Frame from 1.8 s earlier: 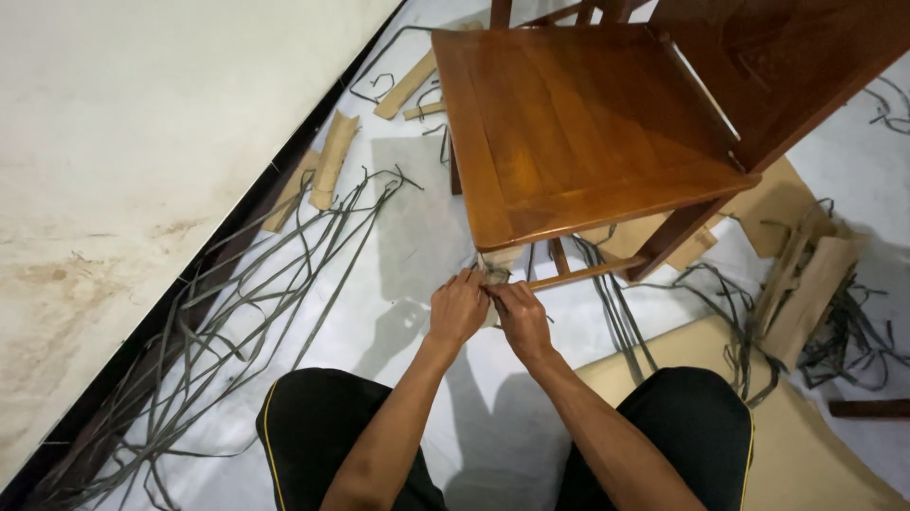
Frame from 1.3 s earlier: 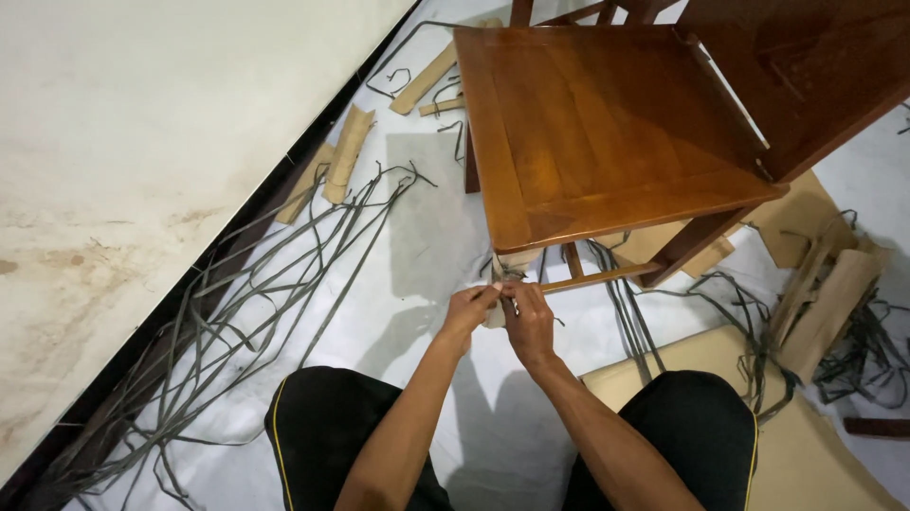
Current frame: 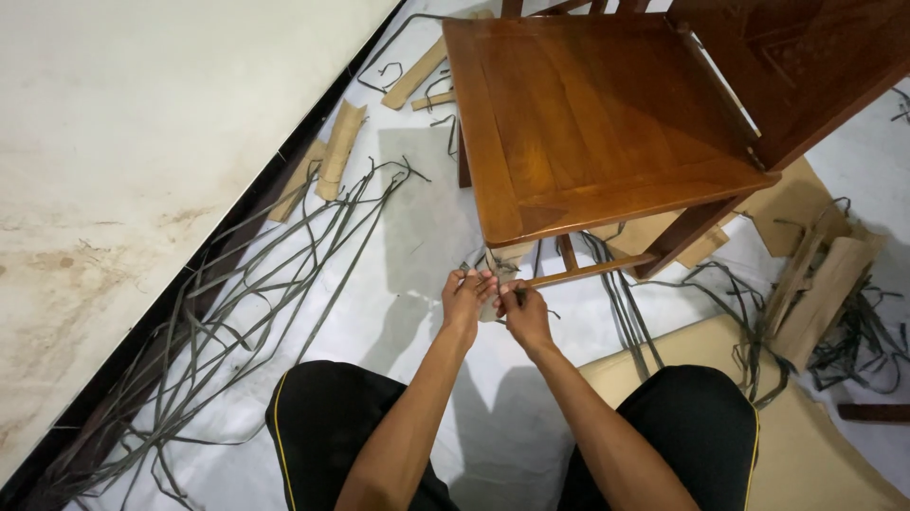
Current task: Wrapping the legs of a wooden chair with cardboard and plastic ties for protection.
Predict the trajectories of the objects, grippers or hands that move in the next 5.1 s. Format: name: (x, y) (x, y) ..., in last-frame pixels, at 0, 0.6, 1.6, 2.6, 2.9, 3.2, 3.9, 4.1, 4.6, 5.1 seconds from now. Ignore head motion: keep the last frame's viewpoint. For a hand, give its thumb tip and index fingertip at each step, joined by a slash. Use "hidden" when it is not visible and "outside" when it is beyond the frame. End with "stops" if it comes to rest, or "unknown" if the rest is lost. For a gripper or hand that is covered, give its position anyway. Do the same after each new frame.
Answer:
left hand: (471, 271)/(470, 273) (462, 263)/(461, 266) (479, 266)/(473, 262) (487, 277)/(487, 277) (486, 276)/(487, 280) (491, 276)/(489, 278) (488, 280)/(484, 278) (487, 279)/(485, 271) (493, 283)/(493, 277) (487, 277)/(483, 276)
right hand: (503, 287)/(497, 296) (521, 278)/(513, 288) (505, 280)/(502, 285) (489, 289)/(485, 290) (484, 290)/(481, 293) (493, 287)/(493, 291) (496, 276)/(494, 281) stops

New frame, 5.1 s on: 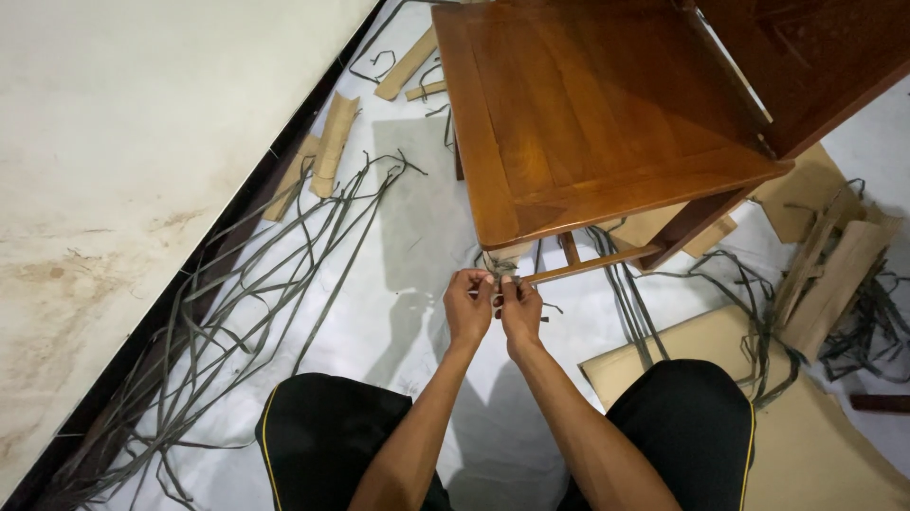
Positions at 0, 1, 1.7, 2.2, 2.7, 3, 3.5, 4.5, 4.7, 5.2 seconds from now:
dark grey plastic tie: (545, 319) (545, 319) (545, 319) (545, 319) (545, 319) (545, 319) (545, 319) (506, 322) (506, 326) (497, 369)
left hand: (492, 281)/(488, 279) (480, 278)/(478, 276) (425, 392)/(440, 377) (415, 385)/(428, 398) (440, 423)/(451, 420) (463, 435)/(471, 432) (483, 409)/(489, 418) (491, 298)/(461, 282) (504, 273)/(488, 289) (490, 260)/(493, 284)
right hand: (506, 279)/(501, 289) (528, 282)/(520, 286) (554, 370)/(554, 347) (517, 433)/(501, 449) (488, 440)/(477, 435) (482, 443)/(477, 440) (517, 423)/(507, 438) (514, 343)/(521, 337) (519, 341)/(519, 344) (505, 411)/(509, 418)

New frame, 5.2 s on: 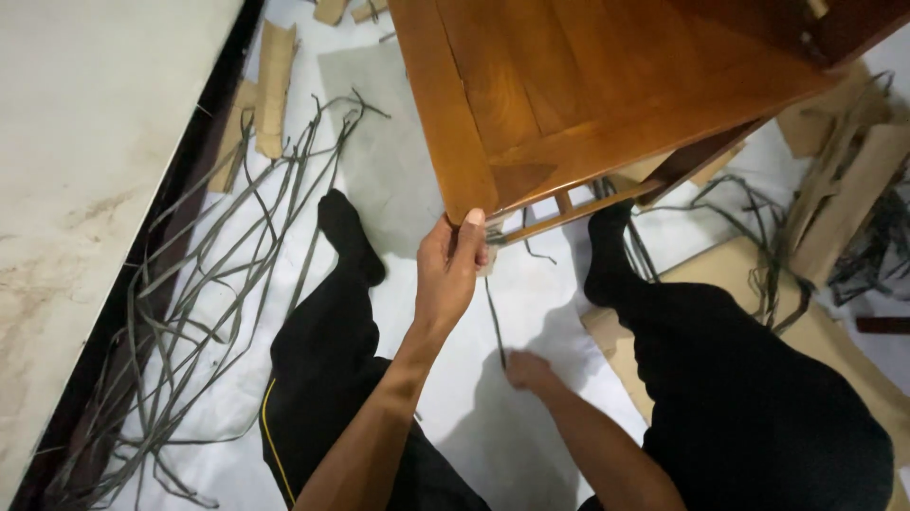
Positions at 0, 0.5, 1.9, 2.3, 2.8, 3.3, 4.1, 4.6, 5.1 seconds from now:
dark grey plastic tie: (496, 324) (456, 409) (506, 239) (478, 233) (467, 270) (472, 277) (463, 275) stops
left hand: (476, 215)/(482, 243) (495, 253)/(503, 269) (453, 215)/(461, 170) (445, 227)/(450, 215) (455, 278)/(463, 280) (455, 294)/(464, 292) (467, 287)/(474, 289) (465, 286)/(468, 289) (454, 271)/(461, 264)
right hand: (508, 364)/(512, 370) (490, 381)/(505, 385) (523, 217)/(520, 214) (508, 221)/(502, 223) (514, 278)/(503, 277) (492, 281)/(487, 277) (478, 269)/(469, 263) (470, 275)/(460, 264) (472, 278)/(463, 272)

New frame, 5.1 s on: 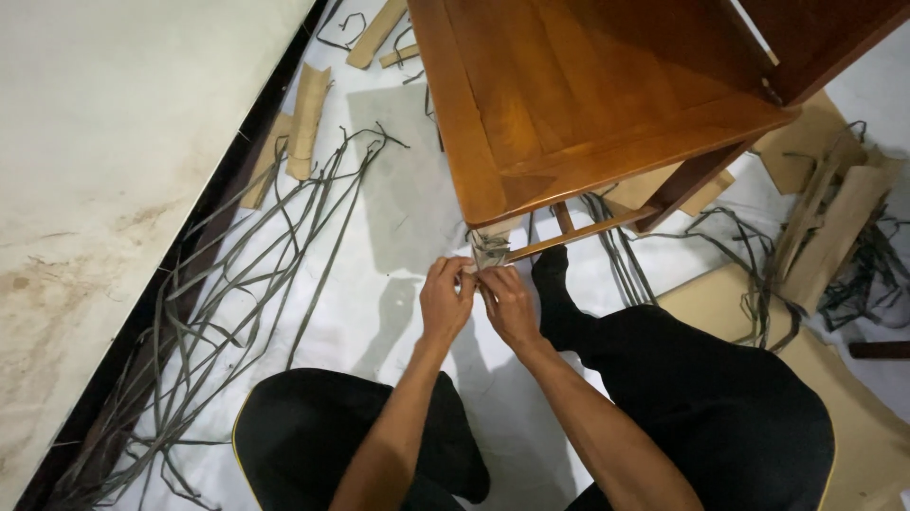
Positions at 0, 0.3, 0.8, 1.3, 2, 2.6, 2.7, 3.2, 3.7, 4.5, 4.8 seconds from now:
dark grey plastic tie: (476, 270) (476, 270) (485, 273) (492, 275) (489, 265) (495, 260) (490, 260) (492, 264) stops
left hand: (467, 275)/(473, 269) (472, 281)/(470, 273) (483, 279)/(481, 279) (492, 275)/(492, 278) (464, 265)/(458, 274) (460, 257)/(459, 260) (460, 258)/(458, 261) (462, 254)/(462, 255) (462, 254)/(462, 256) (482, 270)/(472, 265) (482, 271)/(482, 269)
right hand: (482, 283)/(474, 277) (483, 281)/(476, 278) (492, 279)/(487, 275) (499, 279)/(494, 278) (512, 274)/(510, 274) (516, 264)/(523, 258) (497, 268)/(511, 256) (506, 264)/(506, 275) (495, 273)/(497, 272) stops

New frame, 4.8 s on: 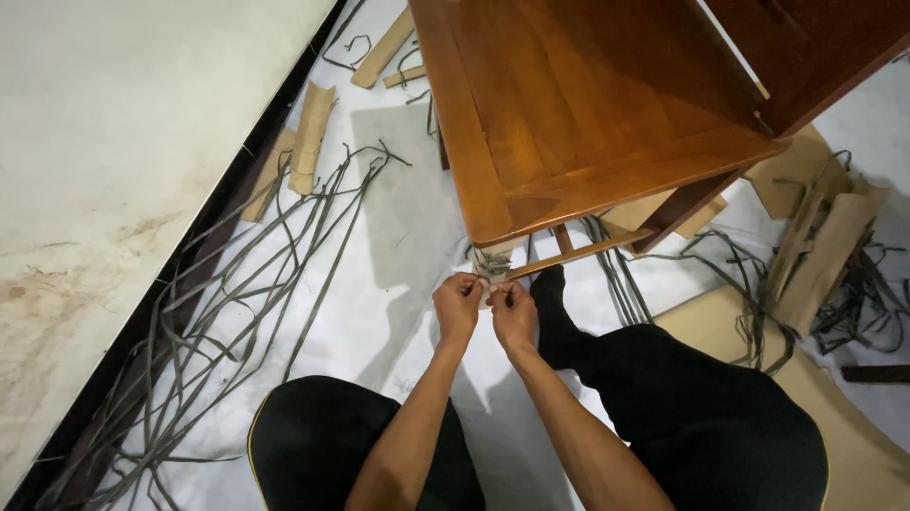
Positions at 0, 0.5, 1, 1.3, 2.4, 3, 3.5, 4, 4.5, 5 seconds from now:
left hand: (479, 286)/(479, 283) (480, 288)/(479, 285) (479, 285)/(478, 281) (480, 284)/(479, 281) (478, 284)/(474, 282) (482, 283)/(479, 281) (470, 275)/(468, 276) (478, 313)/(475, 313) (488, 391)/(488, 395) (488, 417)/(488, 417)
right hand: (496, 291)/(492, 292) (492, 296)/(487, 298) (483, 293)/(477, 292) (482, 289)/(477, 288) (489, 277)/(485, 287) (490, 277)/(488, 286) (497, 276)/(494, 284) (508, 292)/(509, 292) (567, 432)/(557, 420) outside

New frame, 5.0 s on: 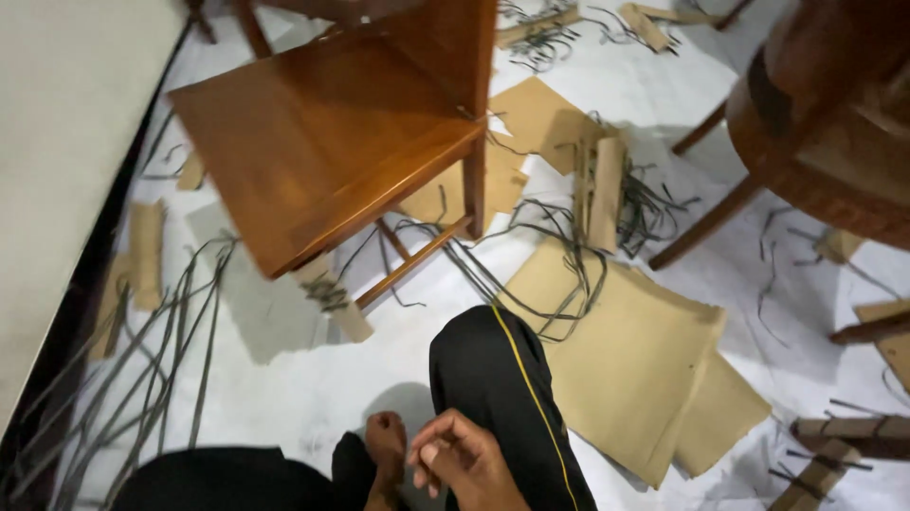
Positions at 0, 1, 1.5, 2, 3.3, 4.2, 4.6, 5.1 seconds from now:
long dark grey plastic tie: hidden (636, 219) (645, 236) (657, 217) (548, 327) (541, 279) (417, 227) (352, 282)
right hand: (431, 446)/(426, 444) (617, 222)/(650, 221) (652, 223)/(658, 227) (675, 205)/(672, 209) (572, 334)/(566, 330) (564, 272)/(558, 274) (414, 232)/(418, 236) (371, 274)/(368, 272)

